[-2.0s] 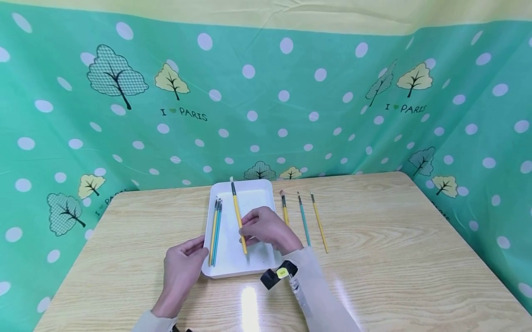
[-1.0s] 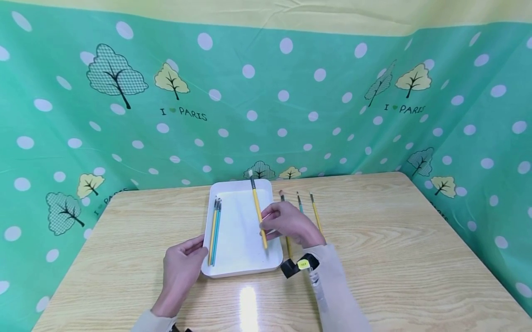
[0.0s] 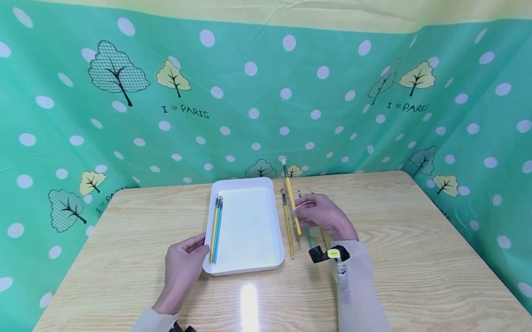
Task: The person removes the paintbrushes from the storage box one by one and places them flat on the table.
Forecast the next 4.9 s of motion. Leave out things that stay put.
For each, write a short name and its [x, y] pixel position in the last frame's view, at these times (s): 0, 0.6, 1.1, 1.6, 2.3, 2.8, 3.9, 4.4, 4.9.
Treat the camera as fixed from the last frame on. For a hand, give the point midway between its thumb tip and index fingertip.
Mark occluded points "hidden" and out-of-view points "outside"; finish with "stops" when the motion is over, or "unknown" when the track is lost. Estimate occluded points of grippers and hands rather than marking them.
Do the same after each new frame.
thick yellow paintbrush: [292, 198] [310, 200] [320, 202] [329, 208] [331, 214] stops
right hand: [291, 211] [310, 212] [321, 214] [330, 220] [334, 227] [336, 229] [318, 206] [296, 199] [274, 198]

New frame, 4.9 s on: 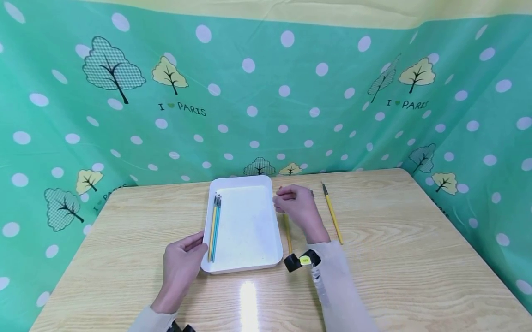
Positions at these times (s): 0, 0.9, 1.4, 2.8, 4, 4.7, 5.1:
teal paintbrush: [217, 229] [217, 229] [217, 229] [213, 229] [227, 220] [240, 218] [250, 216]
right hand: [272, 197] [239, 216] [221, 225] [207, 240] [221, 230] [235, 227] [246, 222]

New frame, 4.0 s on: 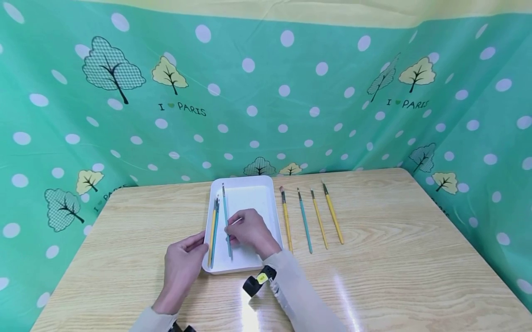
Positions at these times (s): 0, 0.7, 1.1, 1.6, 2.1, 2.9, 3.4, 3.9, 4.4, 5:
teal paintbrush: [227, 220] [240, 218] [251, 216] [263, 211] [277, 204] [296, 199] [311, 198] [323, 198] [333, 203] [340, 205]
right hand: [222, 230] [235, 227] [246, 222] [260, 216] [274, 209] [296, 204] [310, 202] [322, 203] [333, 206] [340, 211]

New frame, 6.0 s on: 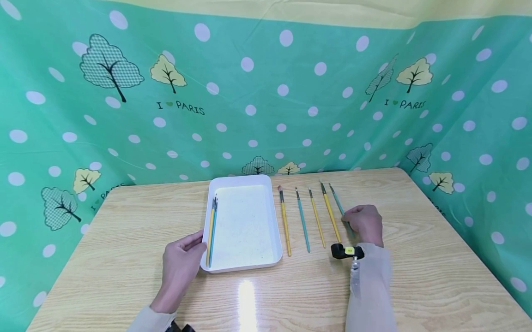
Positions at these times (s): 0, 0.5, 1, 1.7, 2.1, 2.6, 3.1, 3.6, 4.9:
right hand: [344, 220] [345, 222] [344, 215] [309, 198] [289, 197] [264, 205] [246, 215] [229, 227] [209, 242]

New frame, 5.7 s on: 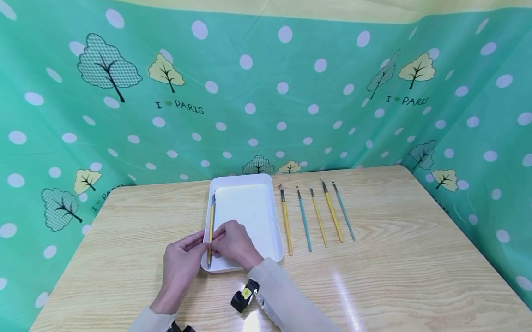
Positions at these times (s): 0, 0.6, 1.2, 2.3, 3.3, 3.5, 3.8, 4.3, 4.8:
thin yellow paintbrush: [211, 229] [211, 227] [212, 226] [226, 217] [249, 208] [253, 205] [260, 203] [276, 199] [290, 195]
right hand: [205, 246] [204, 244] [205, 245] [222, 230] [246, 219] [251, 217] [258, 214] [274, 207] [290, 202]

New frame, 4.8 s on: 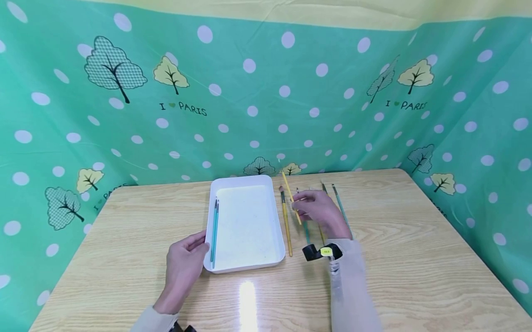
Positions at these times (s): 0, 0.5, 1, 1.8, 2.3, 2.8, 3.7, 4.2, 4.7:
thin yellow paintbrush: [291, 196] [307, 193] [321, 193] [336, 195] [344, 197] [351, 202] [356, 211] stops
right hand: [290, 203] [307, 203] [323, 203] [337, 206] [348, 211] [357, 215] [360, 220] [360, 221] [353, 210]

